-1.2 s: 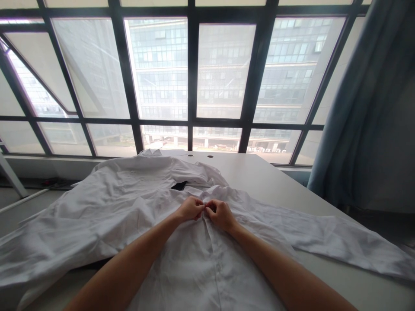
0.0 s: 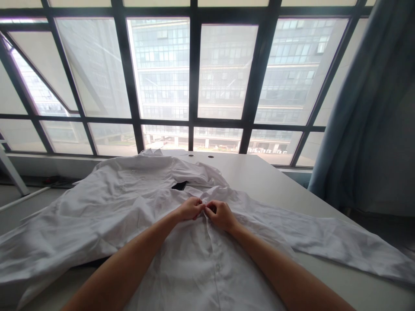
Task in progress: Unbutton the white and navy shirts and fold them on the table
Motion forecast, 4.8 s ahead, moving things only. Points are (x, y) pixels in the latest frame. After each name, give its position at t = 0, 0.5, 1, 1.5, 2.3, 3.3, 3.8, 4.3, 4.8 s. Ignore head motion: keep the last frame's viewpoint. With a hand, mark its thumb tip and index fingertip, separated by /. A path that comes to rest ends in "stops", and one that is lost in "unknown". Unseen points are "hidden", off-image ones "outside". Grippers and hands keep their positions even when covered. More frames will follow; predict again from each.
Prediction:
white button-up shirt: (211, 246) (211, 245) (211, 245) (210, 248) (209, 244) (211, 247) (211, 247) (211, 248) (216, 270)
left hand: (207, 205)/(202, 211) (209, 204)/(204, 211) (207, 208)/(203, 211) (207, 209)/(203, 213) (207, 208)/(202, 213) (207, 211)/(203, 213) (203, 207)/(201, 212) (203, 205)/(203, 204) (205, 231)/(205, 236)
right hand: (205, 207)/(204, 210) (206, 206)/(207, 210) (207, 208)/(205, 211) (207, 209)/(206, 211) (205, 209)/(203, 212) (207, 209)/(204, 213) (206, 207)/(205, 211) (206, 206)/(206, 211) (210, 228)/(213, 238)

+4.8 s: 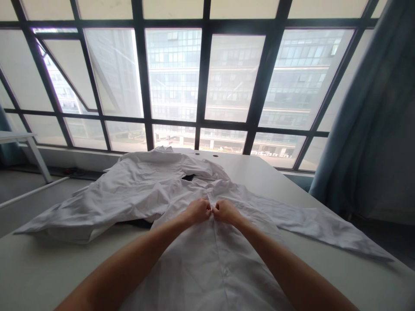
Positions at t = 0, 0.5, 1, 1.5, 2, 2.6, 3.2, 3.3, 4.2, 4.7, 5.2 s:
white button-up shirt: (217, 238) (216, 233) (217, 234) (217, 234) (216, 234) (216, 234) (214, 231) (214, 229) (211, 219) (214, 211) (216, 232)
left hand: (210, 210)/(209, 214) (214, 208)/(209, 213) (216, 208)/(213, 213) (217, 206)/(213, 213) (218, 206)/(211, 215) (213, 206)/(211, 209) (206, 206)/(196, 192) (205, 210)/(198, 196) (198, 174)/(196, 171) (202, 169)/(199, 163) (192, 227)/(193, 212)
right hand: (214, 209)/(216, 216) (216, 208)/(216, 214) (216, 208)/(215, 212) (213, 210)/(214, 213) (213, 210)/(213, 213) (213, 208)/(217, 214) (229, 215)/(236, 199) (230, 211)/(238, 206) (225, 178)/(227, 178) (219, 172)/(227, 164) (227, 227)/(231, 213)

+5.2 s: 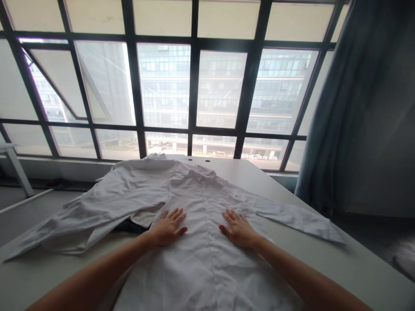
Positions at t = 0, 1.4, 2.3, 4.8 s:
white button-up shirt: (209, 232) (207, 244) (204, 249) (208, 230)
left hand: (187, 228)/(187, 214) (99, 188)/(97, 188) (164, 217)/(166, 200) (182, 178)/(179, 180)
right hand: (219, 225)/(222, 213) (251, 218)/(250, 214) (218, 236)/(215, 223) (252, 254)/(245, 243)

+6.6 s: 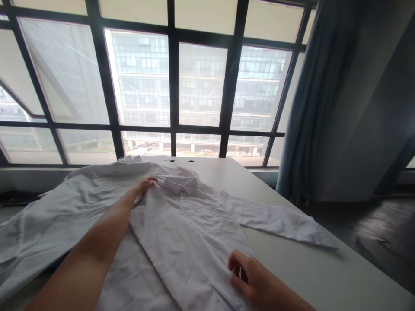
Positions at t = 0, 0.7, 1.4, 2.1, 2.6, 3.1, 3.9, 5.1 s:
white button-up shirt: (187, 244) (185, 243) (183, 266) (182, 270) (181, 268) (181, 257) (184, 264) (182, 289)
left hand: (155, 184)/(156, 183) (155, 185)/(154, 180) (127, 226)/(132, 217) (117, 234)/(127, 226) (141, 217)/(145, 217) (157, 203)/(157, 195) (148, 225)/(145, 213) unknown
right hand: (233, 280)/(230, 274) (230, 281)/(227, 267) outside/(230, 279) (247, 284)/(243, 278) (230, 276)/(225, 264) outside/(193, 274) (298, 228)/(300, 224) (223, 235)/(215, 225)

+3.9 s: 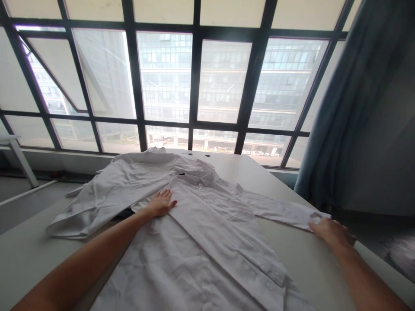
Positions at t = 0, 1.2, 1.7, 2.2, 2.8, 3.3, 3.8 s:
white button-up shirt: (201, 238) (203, 248) (200, 249) (199, 252) (200, 248) (203, 246) hidden
right hand: (309, 219)/(312, 217) (238, 215)/(231, 207) (245, 210)/(241, 208) (247, 206)/(247, 212) (242, 204)/(240, 206) (247, 206)/(244, 201) unknown

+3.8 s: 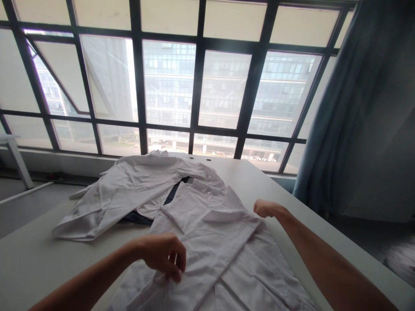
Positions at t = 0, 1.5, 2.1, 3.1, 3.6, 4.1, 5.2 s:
white button-up shirt: hidden (208, 246) (212, 258) (212, 257) (215, 257) (230, 255) (214, 255)
left hand: (181, 285)/(180, 273) (195, 251)/(199, 229) (176, 222)/(178, 211) (157, 232)/(149, 237) (163, 234)/(168, 231) unknown

